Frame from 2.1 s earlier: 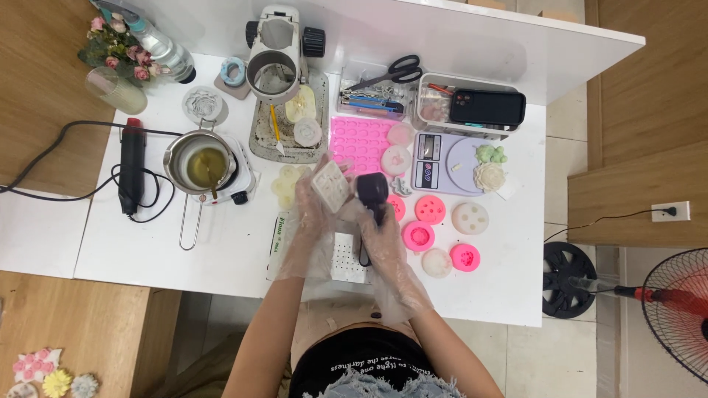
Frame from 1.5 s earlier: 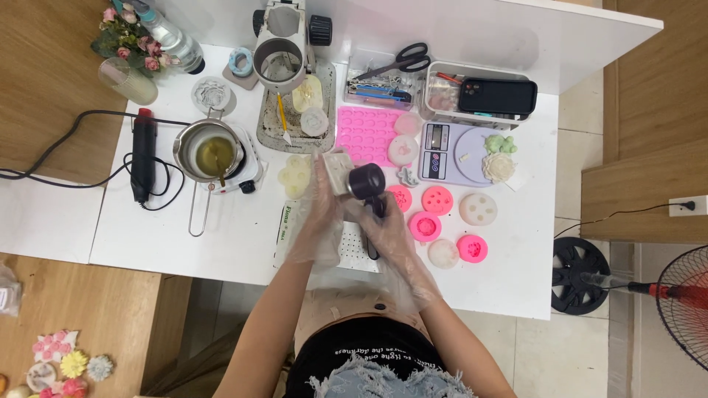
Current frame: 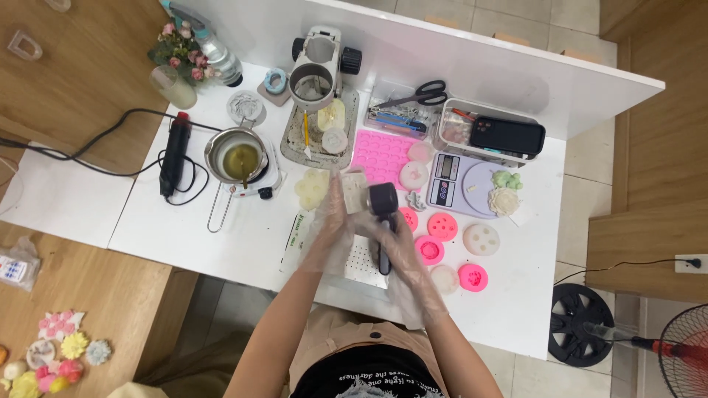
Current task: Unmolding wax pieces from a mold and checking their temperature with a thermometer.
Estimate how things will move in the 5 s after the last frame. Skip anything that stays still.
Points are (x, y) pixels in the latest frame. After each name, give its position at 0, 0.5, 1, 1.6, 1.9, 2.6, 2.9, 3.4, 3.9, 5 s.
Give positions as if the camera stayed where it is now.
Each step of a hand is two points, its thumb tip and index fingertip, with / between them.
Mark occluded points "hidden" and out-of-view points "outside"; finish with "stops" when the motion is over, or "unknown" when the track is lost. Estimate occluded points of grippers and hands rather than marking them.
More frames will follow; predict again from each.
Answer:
white square silicone mold: (354, 191) (352, 189) (353, 186) (358, 186) (361, 186) (357, 184) (358, 184) (362, 186) (371, 187) (373, 192)
black handheld infrared thermometer: (383, 208) (379, 207) (378, 205) (388, 200) (390, 205) (384, 205) (379, 206) (396, 202) (395, 197) (404, 198)
left hand: (332, 170)/(359, 169) (331, 172)/(354, 165) (334, 170)/(359, 165) (337, 168)/(361, 162) (342, 171)/(364, 164) (333, 169)/(359, 163) (337, 169)/(364, 162) (340, 168)/(362, 162) (361, 166)/(375, 168) (360, 170)/(381, 173)
right hand: (372, 222)/(377, 219) (365, 224)/(376, 213) (370, 221)/(379, 209) (374, 213)/(380, 206) (376, 215)/(382, 211) (369, 219)/(377, 211) (369, 220)/(377, 212) (381, 211)/(388, 207) (383, 207)/(390, 202) (388, 206)/(391, 209)

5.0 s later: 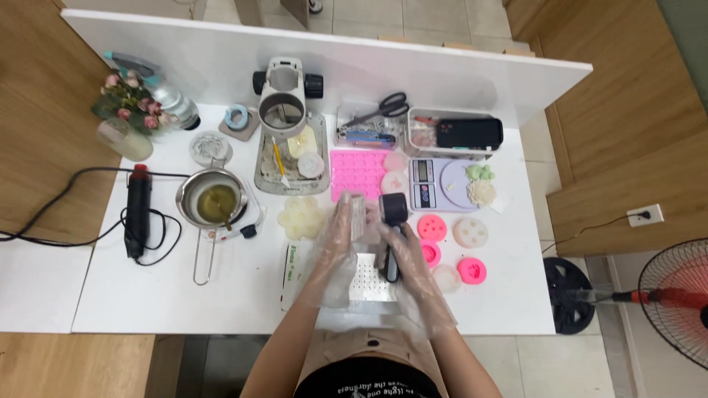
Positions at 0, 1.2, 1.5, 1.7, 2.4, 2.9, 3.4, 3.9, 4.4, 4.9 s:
black handheld infrared thermometer: (393, 218) (385, 230) (387, 235) (393, 236) (383, 236) (386, 234) (384, 238) (387, 237) (392, 232) (386, 231)
left hand: (342, 198)/(361, 197) (339, 196)/(363, 197) (337, 199)/(364, 203) (337, 201)/(366, 207) (324, 203)/(347, 192) (335, 208)/(346, 191) (334, 207)/(343, 193) (334, 206)/(344, 193) stops
right hand: (380, 229)/(382, 230) (371, 248)/(378, 238) (373, 254)/(380, 245) (377, 255)/(381, 246) (377, 244)/(375, 252) (379, 240)/(378, 253) (377, 245)/(377, 254) (381, 241)/(379, 248) (384, 233)/(383, 252) (381, 233)/(381, 251)

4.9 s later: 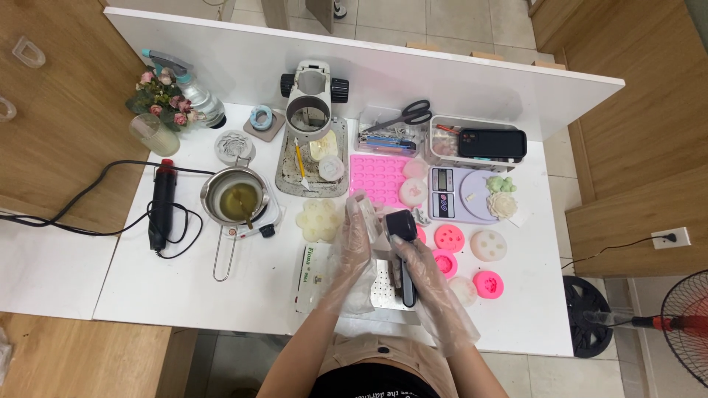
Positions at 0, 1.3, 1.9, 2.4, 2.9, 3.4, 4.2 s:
right hand: (397, 236)/(396, 255) (406, 225)/(398, 244) (402, 229)/(397, 246) (411, 228)/(404, 251) (400, 233)/(397, 253) (403, 227)/(397, 256) (406, 227)/(398, 254)

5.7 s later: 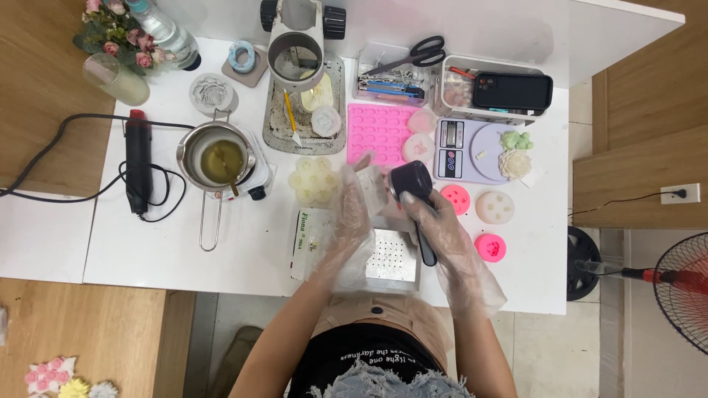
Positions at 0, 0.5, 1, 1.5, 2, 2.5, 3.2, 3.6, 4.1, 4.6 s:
white square silicone mold: (372, 190) (358, 217) (360, 225) (388, 226) (403, 244) (385, 228) (358, 201) (362, 202) (367, 209) (344, 205)
black handheld infrared thermometer: (413, 190) (425, 226) (406, 249) (450, 226) (468, 231) (443, 221) (405, 206) (417, 205) (418, 210) (386, 223)
left hand: (344, 174)/(370, 155) (325, 195)/(366, 185) (328, 209)/(360, 196) (355, 228)/(382, 214) (374, 239)/(402, 213) (340, 200)/(392, 183) (315, 184)/(359, 153) (316, 189)/(369, 154) (322, 191)/(371, 160) (309, 198)/(349, 164)
right hand: (407, 192)/(405, 202) (404, 241)/(414, 223) (393, 265)/(403, 247) (436, 246)/(437, 232) (458, 258)/(454, 242) (427, 247)/(428, 228) (381, 231)/(387, 206) (397, 227)/(400, 212) (408, 232)/(404, 220) (385, 237)/(384, 218)

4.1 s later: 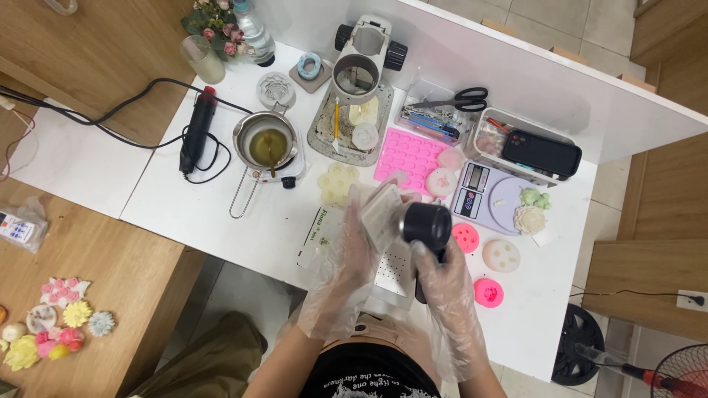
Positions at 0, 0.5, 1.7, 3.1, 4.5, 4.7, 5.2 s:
white square silicone mold: (382, 217) (363, 208) (367, 196) (366, 206) (374, 212) (376, 206) (369, 212)
black handheld infrared thermometer: (426, 231) (395, 235) (390, 217) (381, 234) (417, 244) (395, 236) (393, 254)
left hand: (347, 190)/(396, 176) (335, 192)/(377, 175) (362, 178)/(387, 170) (356, 188)/(392, 193) (345, 178)/(388, 184) (345, 193)/(389, 188) (342, 177)/(385, 189)
right hand: (412, 247)/(412, 238) (391, 247)/(394, 231) (382, 228)/(386, 221) (366, 251)/(381, 222) (403, 255)/(413, 239) (380, 254)/(391, 232) (383, 272)/(393, 251)

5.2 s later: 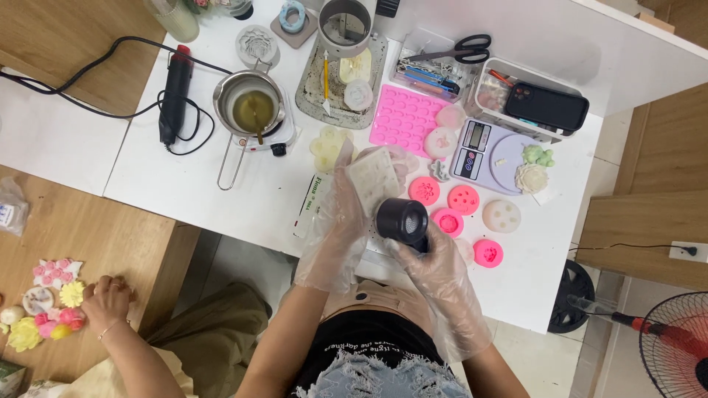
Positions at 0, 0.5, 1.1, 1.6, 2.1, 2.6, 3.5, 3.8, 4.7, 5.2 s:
black handheld infrared thermometer: (403, 223) (402, 210) (406, 197) (402, 205) (404, 234) (449, 192) (440, 191) (444, 187) (430, 181) (397, 210)
left hand: (344, 143)/(392, 153) (338, 142)/(395, 142) (358, 164)/(403, 167) (345, 169)/(389, 158) (352, 156)/(402, 163) (355, 149)/(399, 149) (357, 141)/(401, 149) (349, 150)/(389, 149) (340, 149)/(381, 149) (336, 155)/(379, 152)
right hand: (393, 243)/(403, 220) (387, 230)/(396, 203) (389, 219)/(399, 196) (388, 226)/(397, 199) (397, 247)/(408, 222) (429, 201)/(435, 193) (425, 205)/(434, 196) (422, 203)/(423, 198) (413, 199)/(410, 198) (398, 216)/(397, 203)

